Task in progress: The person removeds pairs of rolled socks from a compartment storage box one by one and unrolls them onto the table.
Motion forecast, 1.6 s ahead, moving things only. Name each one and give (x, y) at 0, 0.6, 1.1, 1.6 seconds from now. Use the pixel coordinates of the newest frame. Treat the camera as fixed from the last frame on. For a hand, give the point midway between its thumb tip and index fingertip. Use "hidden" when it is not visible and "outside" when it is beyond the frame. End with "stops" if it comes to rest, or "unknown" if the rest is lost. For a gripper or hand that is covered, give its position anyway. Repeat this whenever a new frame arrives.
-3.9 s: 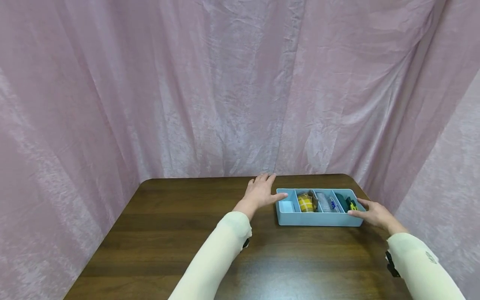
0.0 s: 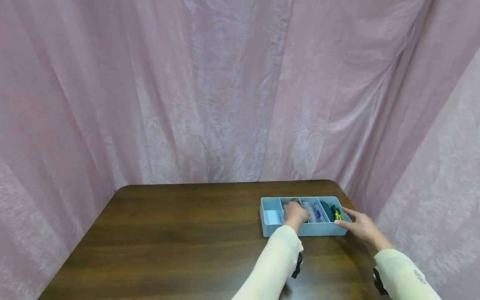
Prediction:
left hand: (300, 209) (298, 207) (294, 201) unknown

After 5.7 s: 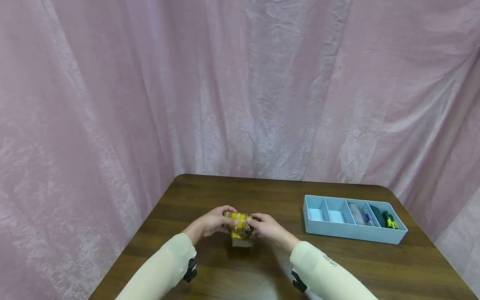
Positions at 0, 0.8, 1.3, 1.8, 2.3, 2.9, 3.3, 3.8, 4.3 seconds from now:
yellow plaid sock: (241, 228) (231, 243) (229, 243) (230, 240) (230, 237) (231, 236) stops
yellow plaid sock: (241, 226) (230, 239) (228, 239) (229, 236) (230, 234) stops
left hand: (236, 217) (227, 229) (227, 230) (227, 225) (227, 221) (229, 218) (230, 218) (229, 212) (228, 212)
right hand: (246, 218) (229, 235) (229, 232) (234, 236) (231, 248) (230, 251) stops

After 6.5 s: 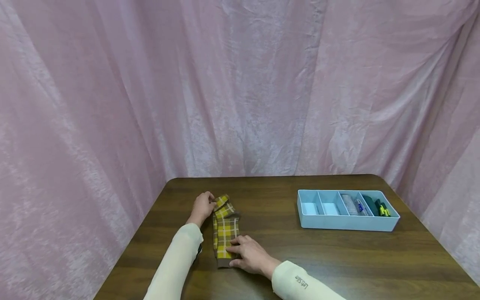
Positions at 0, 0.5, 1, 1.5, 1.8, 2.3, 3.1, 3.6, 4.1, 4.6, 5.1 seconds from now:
left hand: (215, 201) (215, 201) (215, 200) (217, 202) (220, 204) (219, 203) (206, 210) (199, 217) (194, 228) (197, 229) (195, 234)

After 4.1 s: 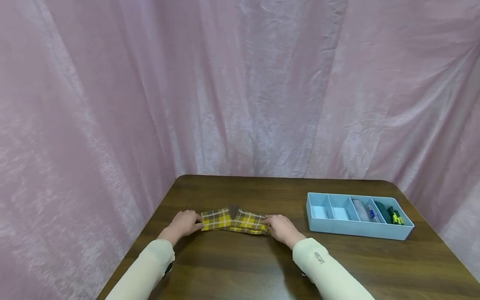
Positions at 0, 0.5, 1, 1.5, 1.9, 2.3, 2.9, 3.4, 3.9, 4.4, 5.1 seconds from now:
yellow plaid sock: (233, 220) (232, 222) (232, 221) (233, 222) (233, 230) (236, 231) (236, 232) (235, 231) (233, 230) (233, 229) (226, 226)
yellow plaid sock: (233, 226) (232, 227) (233, 226) (235, 226) (234, 232) (237, 234) (237, 236) stops
left hand: (202, 225) (205, 226) (203, 231) (206, 239) (213, 251) (221, 244) (231, 249) (228, 239) (217, 219) (221, 223) (211, 221)
right hand: (262, 225) (258, 226) (255, 228) (257, 222) (258, 220) (245, 229) (243, 225) (243, 225) (240, 229) (241, 230) unknown

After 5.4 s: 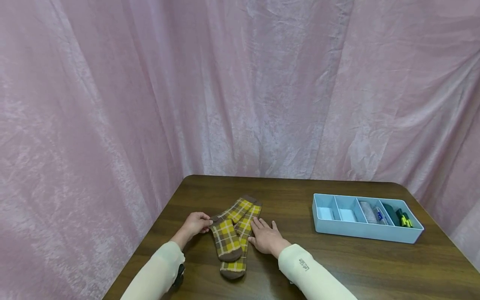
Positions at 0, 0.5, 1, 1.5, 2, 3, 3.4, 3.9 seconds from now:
yellow plaid sock: (225, 225) (210, 227) stops
left hand: (210, 221) (200, 218) (218, 229) (219, 230) (230, 231) unknown

